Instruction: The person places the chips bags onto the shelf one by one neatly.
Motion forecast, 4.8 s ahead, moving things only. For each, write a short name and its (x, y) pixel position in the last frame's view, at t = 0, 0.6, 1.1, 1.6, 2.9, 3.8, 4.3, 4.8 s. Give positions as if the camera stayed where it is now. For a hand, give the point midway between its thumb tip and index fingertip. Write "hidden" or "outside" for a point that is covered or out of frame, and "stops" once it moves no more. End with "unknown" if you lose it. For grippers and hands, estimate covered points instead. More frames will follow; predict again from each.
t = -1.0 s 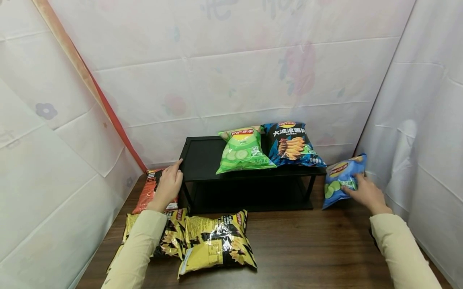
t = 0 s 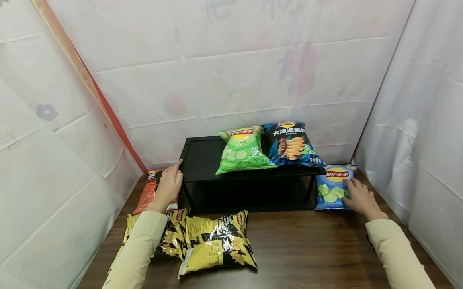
light blue lime chips bag: (336, 186) (337, 187) (339, 188) (340, 188) (339, 189) (343, 186) (345, 185) (349, 187)
right hand: (338, 191) (322, 200) (326, 200) (322, 199) (326, 195) (329, 189) (329, 187) (332, 186)

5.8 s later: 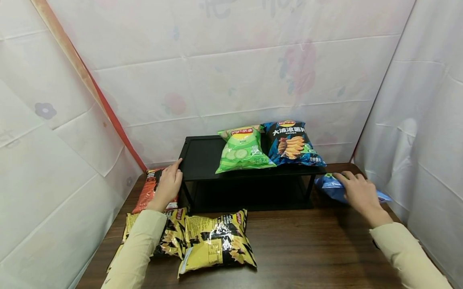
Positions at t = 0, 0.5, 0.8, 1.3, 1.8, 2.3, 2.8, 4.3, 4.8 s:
light blue lime chips bag: (350, 189) (350, 193) (350, 196) (348, 198) (347, 198) (342, 199) (327, 200) (292, 197) (289, 199)
right hand: (335, 182) (337, 183) (337, 184) (333, 187) (332, 187) (327, 187) (310, 190) (277, 194) (275, 200)

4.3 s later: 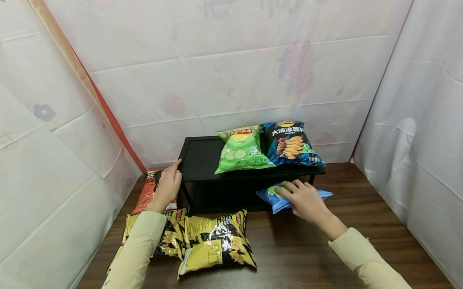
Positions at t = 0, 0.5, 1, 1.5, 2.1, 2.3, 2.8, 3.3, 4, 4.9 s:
light blue lime chips bag: (291, 197) (289, 199) (286, 198) (285, 198) (285, 195) (286, 193) (286, 190) stops
right hand: (276, 194) (274, 200) (273, 207) (270, 209) (269, 206) (269, 204) (269, 199) (267, 196) (267, 196) (244, 203)

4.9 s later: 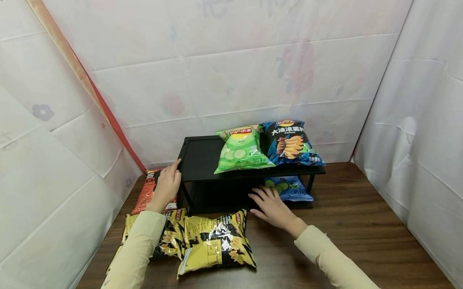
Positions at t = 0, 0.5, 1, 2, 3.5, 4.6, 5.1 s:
right hand: (244, 203) (226, 221) (214, 239) (213, 243) (218, 248) (217, 235) (218, 232)

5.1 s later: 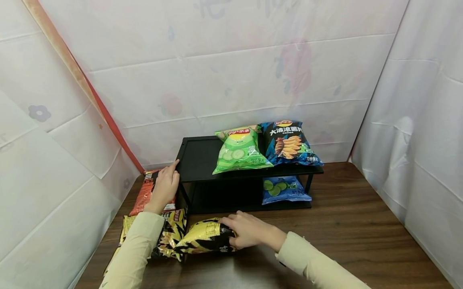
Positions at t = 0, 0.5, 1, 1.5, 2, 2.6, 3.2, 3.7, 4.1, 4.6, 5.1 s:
yellow and black chips bag: (213, 236) (213, 234) (214, 230) (215, 224) (216, 220) (216, 216) (217, 212) (218, 210) (220, 209) (222, 214) (223, 220)
right hand: (217, 232) (215, 229) (214, 221) (215, 212) (214, 207) (215, 202) (215, 202) (219, 209) (220, 208) (222, 208) (222, 213)

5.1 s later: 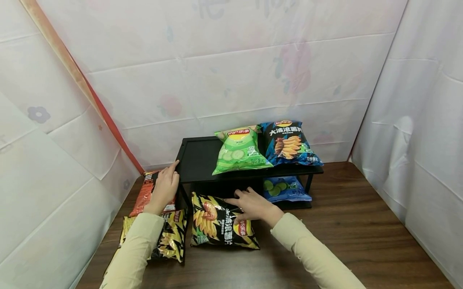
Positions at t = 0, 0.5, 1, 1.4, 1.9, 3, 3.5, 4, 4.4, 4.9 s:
right hand: (222, 213) (222, 212) (222, 210) (222, 210) (218, 218) (212, 227) stops

